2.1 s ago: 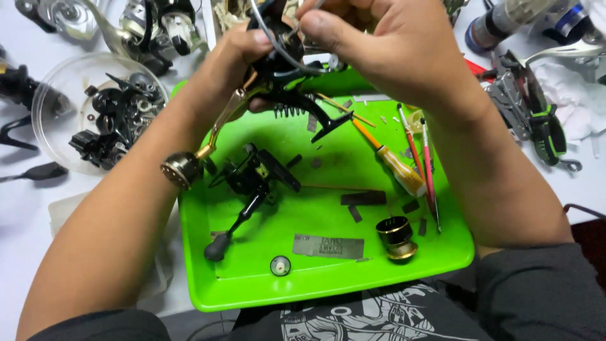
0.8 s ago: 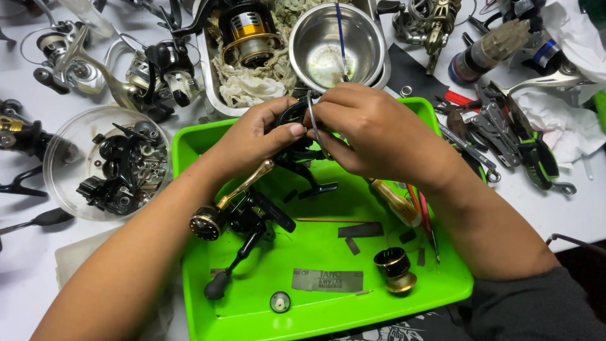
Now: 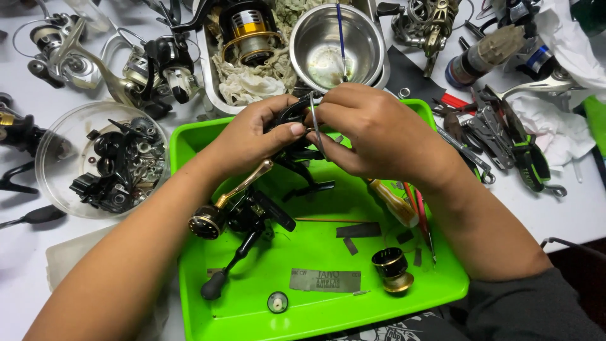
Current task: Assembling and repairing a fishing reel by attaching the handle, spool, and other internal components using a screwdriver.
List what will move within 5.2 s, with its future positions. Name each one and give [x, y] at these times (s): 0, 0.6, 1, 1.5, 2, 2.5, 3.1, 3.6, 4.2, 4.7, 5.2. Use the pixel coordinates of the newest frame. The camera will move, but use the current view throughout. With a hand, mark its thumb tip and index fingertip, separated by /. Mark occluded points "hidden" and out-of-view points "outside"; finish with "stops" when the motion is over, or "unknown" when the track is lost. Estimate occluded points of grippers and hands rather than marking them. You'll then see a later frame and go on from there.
black reel body with gold handle: [282, 150] [285, 150] [285, 149] [283, 150] [273, 144] [266, 145] [270, 152] [276, 141] stops
black rotor with silver bail wire: [303, 121] [305, 122] [305, 123] [305, 125] [293, 123] [287, 126] [285, 137] [327, 128] [400, 105] [406, 103] [414, 102]
left hand: [302, 127]/[304, 126] [301, 125]/[314, 119] [301, 124]/[314, 120] [301, 122]/[314, 120] [290, 108]/[305, 117] [275, 93]/[308, 113] [268, 89]/[315, 91] [267, 89]/[314, 114] [268, 82]/[311, 122] [269, 88]/[295, 136] [269, 87]/[291, 132]
right hand: [312, 131]/[325, 128] [314, 134]/[324, 126] [310, 135]/[323, 132] [310, 137]/[327, 132] [334, 119]/[342, 117] [363, 128]/[365, 130] [300, 192]/[282, 70] [337, 159]/[332, 56] [430, 73]/[362, 61] [427, 69]/[358, 72] [441, 74]/[358, 82]

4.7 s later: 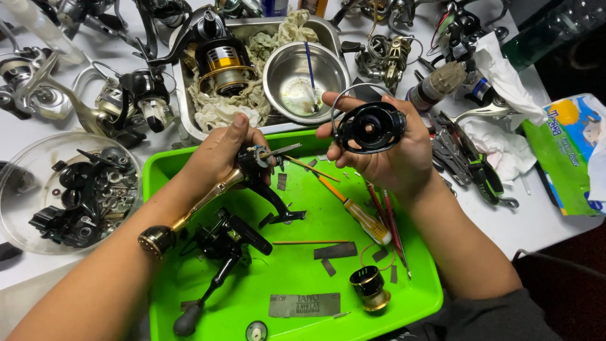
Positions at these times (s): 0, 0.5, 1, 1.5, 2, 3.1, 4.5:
black reel body with gold handle: [251, 167] [251, 164] [250, 164] [253, 165] [255, 167] [168, 101] [145, 190]
black rotor with silver bail wire: [369, 128] [376, 127] [390, 208] [387, 207] [367, 212] [341, 232] [323, 238]
left hand: [243, 116]/[270, 160] [243, 116]/[266, 157] [243, 116]/[266, 156] [248, 119]/[269, 155] [252, 121]/[272, 159] [171, 65]/[181, 83] [113, 141]/[161, 178]
right hand: [384, 99]/[325, 101] [396, 103]/[326, 110] [408, 186]/[350, 191] [402, 183]/[350, 188] [389, 173]/[356, 178] [349, 202]/[338, 180] [336, 257]/[329, 232]

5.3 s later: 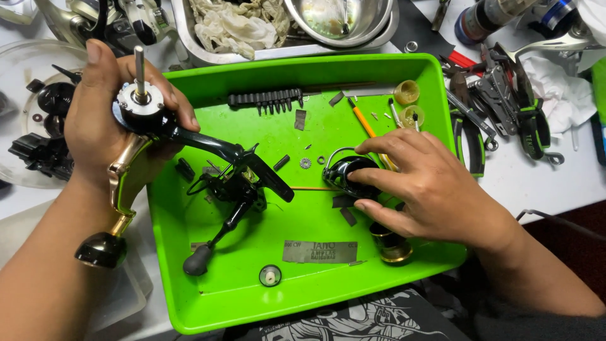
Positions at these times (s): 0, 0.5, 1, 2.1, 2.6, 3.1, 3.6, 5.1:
black reel body with gold handle: [144, 115] [143, 116] [143, 113] [153, 121] [132, 92] [139, 95] [145, 94] [265, 49]
left hand: [96, 45]/[166, 102] [97, 45]/[160, 100] [97, 44]/[161, 102] [98, 50]/[178, 105] [26, 43]/[153, 78] [41, 41]/[164, 84] [49, 38]/[169, 85] outside/[287, 40]
right hand: [357, 206]/[355, 175] [355, 202]/[359, 172] [356, 201]/[359, 171] [365, 204]/[372, 173] [342, 95]/[337, 86] [318, 110]/[324, 105] [317, 110]/[319, 102] outside

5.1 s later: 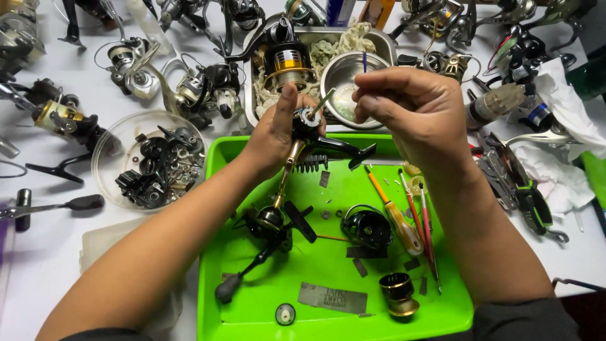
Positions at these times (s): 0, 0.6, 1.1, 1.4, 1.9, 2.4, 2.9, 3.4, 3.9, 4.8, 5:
black reel body with gold handle: [305, 130] [319, 145] [319, 145] [319, 148] [319, 150] [323, 152] stops
small thin metal washer: [358, 93] [354, 114] [329, 134] [328, 136] [330, 138] [332, 141] [335, 143] stops
left hand: [290, 86]/[320, 124] [312, 103]/[335, 144] [312, 103]/[333, 142] [313, 106]/[335, 144] [316, 109]/[335, 148] [321, 112]/[336, 149] [324, 115]/[331, 152] [326, 117]/[339, 154] [326, 116]/[327, 155] stops
right hand: [364, 106]/[360, 81] [361, 117]/[356, 101] [336, 140]/[335, 125] [331, 144]/[329, 127] [331, 149]/[330, 134] [333, 149]/[333, 136] [335, 148]/[337, 138] [339, 155]/[335, 138] [340, 152]/[339, 139] [336, 145]/[338, 138] [336, 144]/[338, 138]

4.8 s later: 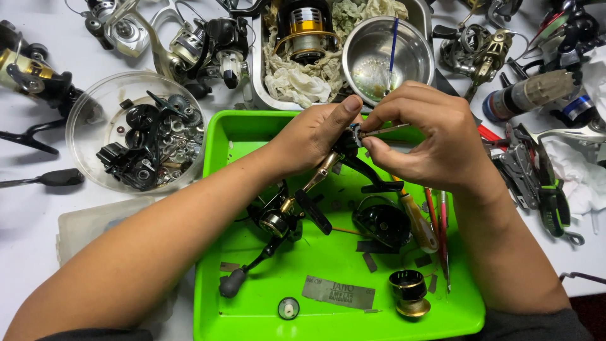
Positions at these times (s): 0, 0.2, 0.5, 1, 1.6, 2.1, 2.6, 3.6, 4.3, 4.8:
black reel body with gold handle: [347, 143] [345, 143] [343, 144] [344, 142] [340, 135] [332, 120] stops
small thin metal washer: [361, 134] [361, 135] [361, 135] [365, 132] [413, 110] [434, 161] [373, 181] [376, 188] stops
left hand: [355, 100]/[346, 142] [354, 101]/[346, 142] [353, 101]/[350, 143] [351, 97]/[353, 139] [347, 92]/[354, 137] [331, 72]/[346, 119] [322, 67]/[342, 115] [324, 72]/[342, 121] stops
right hand: [363, 134]/[367, 127] [362, 133]/[367, 126] [363, 131]/[368, 127] [370, 128]/[373, 123] [417, 108]/[417, 103] [437, 161]/[438, 154] [377, 194]/[370, 180] [418, 184]/[417, 170] [389, 234]/[390, 226] [384, 226]/[398, 228]

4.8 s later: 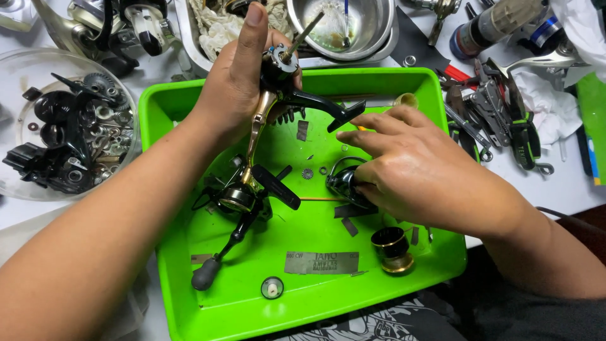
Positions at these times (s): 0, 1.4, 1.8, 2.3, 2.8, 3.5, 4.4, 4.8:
small thin metal washer: [345, 148] [346, 145] hidden hidden hidden [387, 104] [319, 22] [307, 39]
right hand: [359, 187]/[374, 187] [351, 145]/[356, 134] [358, 157]/[343, 133] [355, 156]/[341, 136] [351, 151]/[353, 137] [392, 102]/[394, 103] [321, 19]/[326, 26] [306, 36]/[325, 31]

